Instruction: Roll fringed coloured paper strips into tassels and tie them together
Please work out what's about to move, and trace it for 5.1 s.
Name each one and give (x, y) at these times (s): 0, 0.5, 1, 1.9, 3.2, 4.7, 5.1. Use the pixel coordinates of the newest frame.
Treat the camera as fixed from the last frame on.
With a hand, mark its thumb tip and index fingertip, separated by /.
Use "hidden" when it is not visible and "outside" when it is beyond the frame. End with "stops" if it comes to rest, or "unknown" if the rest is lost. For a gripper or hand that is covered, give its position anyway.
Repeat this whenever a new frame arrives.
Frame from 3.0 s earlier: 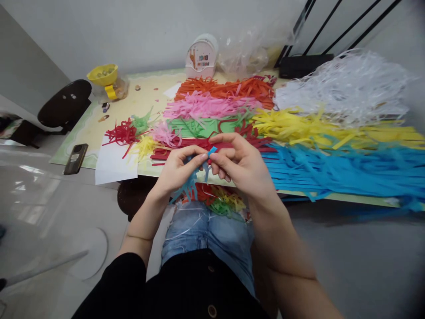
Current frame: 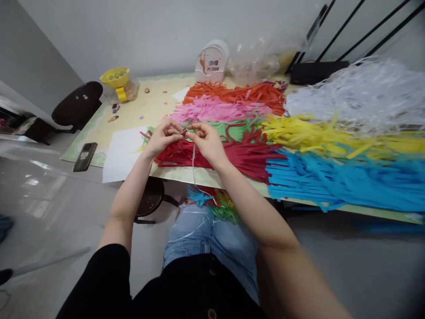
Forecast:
red paper tassel: (174, 149) (191, 153) (202, 166) (207, 167) (190, 193) hidden hidden
white ribbon with needle: (194, 164) (205, 162) (215, 167) (225, 168) (215, 180) (198, 218) (199, 219)
left hand: (185, 138)/(177, 132) (198, 139)/(197, 136) (215, 146)/(204, 144) (206, 139)/(200, 144) (178, 130)/(179, 134) (227, 152)/(217, 149) (222, 152)/(213, 153)
right hand: (184, 133)/(188, 132) (198, 130)/(203, 135) (213, 139)/(213, 141) (223, 147)/(222, 148) (230, 153)/(232, 158) (224, 145)/(224, 148) (222, 150)/(225, 151)

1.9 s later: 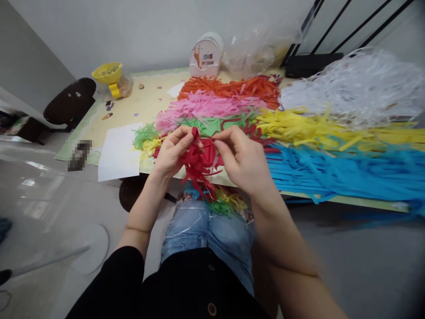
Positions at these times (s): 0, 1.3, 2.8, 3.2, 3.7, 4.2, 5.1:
red paper tassel: (197, 162) (182, 189) hidden hidden hidden hidden hidden
pink paper tassel: hidden hidden (208, 164) (208, 168) (205, 169) (198, 181) (194, 190)
white ribbon with needle: (216, 163) (207, 176) (190, 214) (191, 214) (192, 214) (213, 171) (214, 168)
left hand: (196, 135)/(192, 140) (173, 127)/(173, 131) (218, 147)/(209, 145) (213, 147)/(205, 149) (210, 145)/(200, 148) (219, 160)/(201, 156) (157, 135)/(159, 135)
right hand: (214, 142)/(213, 144) (219, 148)/(223, 153) (214, 140)/(215, 144) (213, 145)/(216, 146) (216, 153)/(218, 156) (209, 157)/(212, 157) (207, 150)/(207, 151)

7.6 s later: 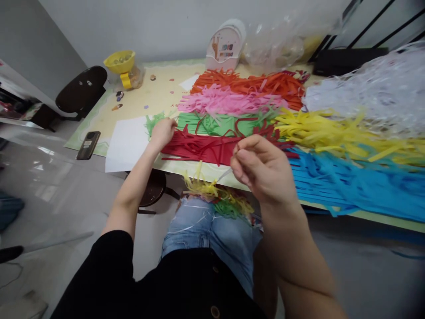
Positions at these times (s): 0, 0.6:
green paper tassel: (155, 125) (173, 123)
left hand: (175, 131)/(179, 133) (178, 107)/(172, 106)
right hand: (236, 150)/(238, 152) (219, 142)/(219, 145)

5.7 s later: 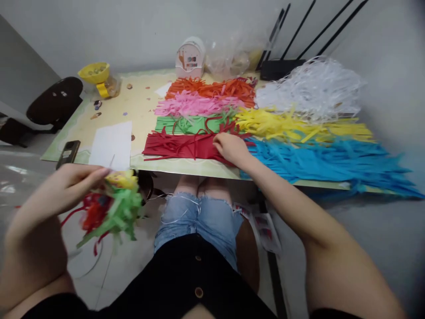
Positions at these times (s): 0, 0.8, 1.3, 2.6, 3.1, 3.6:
bunch of multicoloured tassels: (112, 207) (190, 188) (205, 202) (141, 185) (138, 251) (133, 274)
white ribbon with needle: (112, 165) (188, 175) (245, 171) (195, 162) (214, 232) (197, 211)
left hand: (107, 175)/(99, 191) (117, 170)/(116, 174) (127, 179)/(125, 183) (152, 164)/(151, 165) (154, 233)/(150, 232) (144, 248)/(147, 246)
right hand: (219, 143)/(219, 143) (252, 167)/(254, 174) (282, 188)/(274, 192) (254, 170)/(255, 174) unknown

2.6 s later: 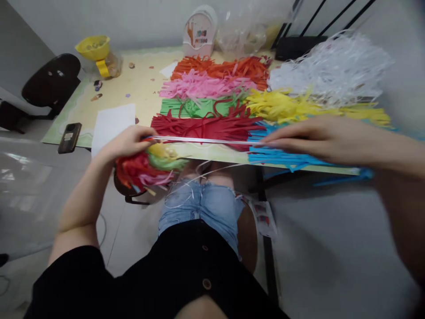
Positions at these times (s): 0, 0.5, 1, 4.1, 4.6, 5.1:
bunch of multicoloured tassels: (147, 167) (143, 232) (139, 252) (203, 167) (201, 107) outside
white ribbon with needle: (205, 141) (217, 215) (200, 196) hidden outside outside
left hand: (159, 144)/(157, 147) (159, 215)/(155, 215) (148, 229)/(151, 228) (191, 166)/(193, 155) unknown

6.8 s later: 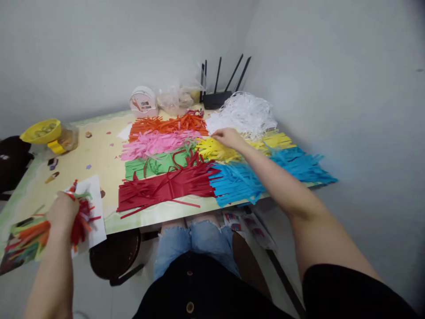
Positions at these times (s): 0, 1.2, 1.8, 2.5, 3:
bunch of multicoloured tassels: (53, 229) (136, 167) stops
pile of white ribbons: (243, 114) (247, 113) (286, 36) (266, 83) (254, 110)
flat white package: hidden hidden (241, 118) (246, 115) (241, 36)
left hand: (76, 196)/(68, 198) (147, 136)/(144, 140) (207, 110)/(206, 110) (221, 109)/(221, 105) (211, 80)/(214, 69)
right hand: (210, 138)/(209, 141) (257, 112)/(257, 106) (303, 21)/(299, 16) unknown

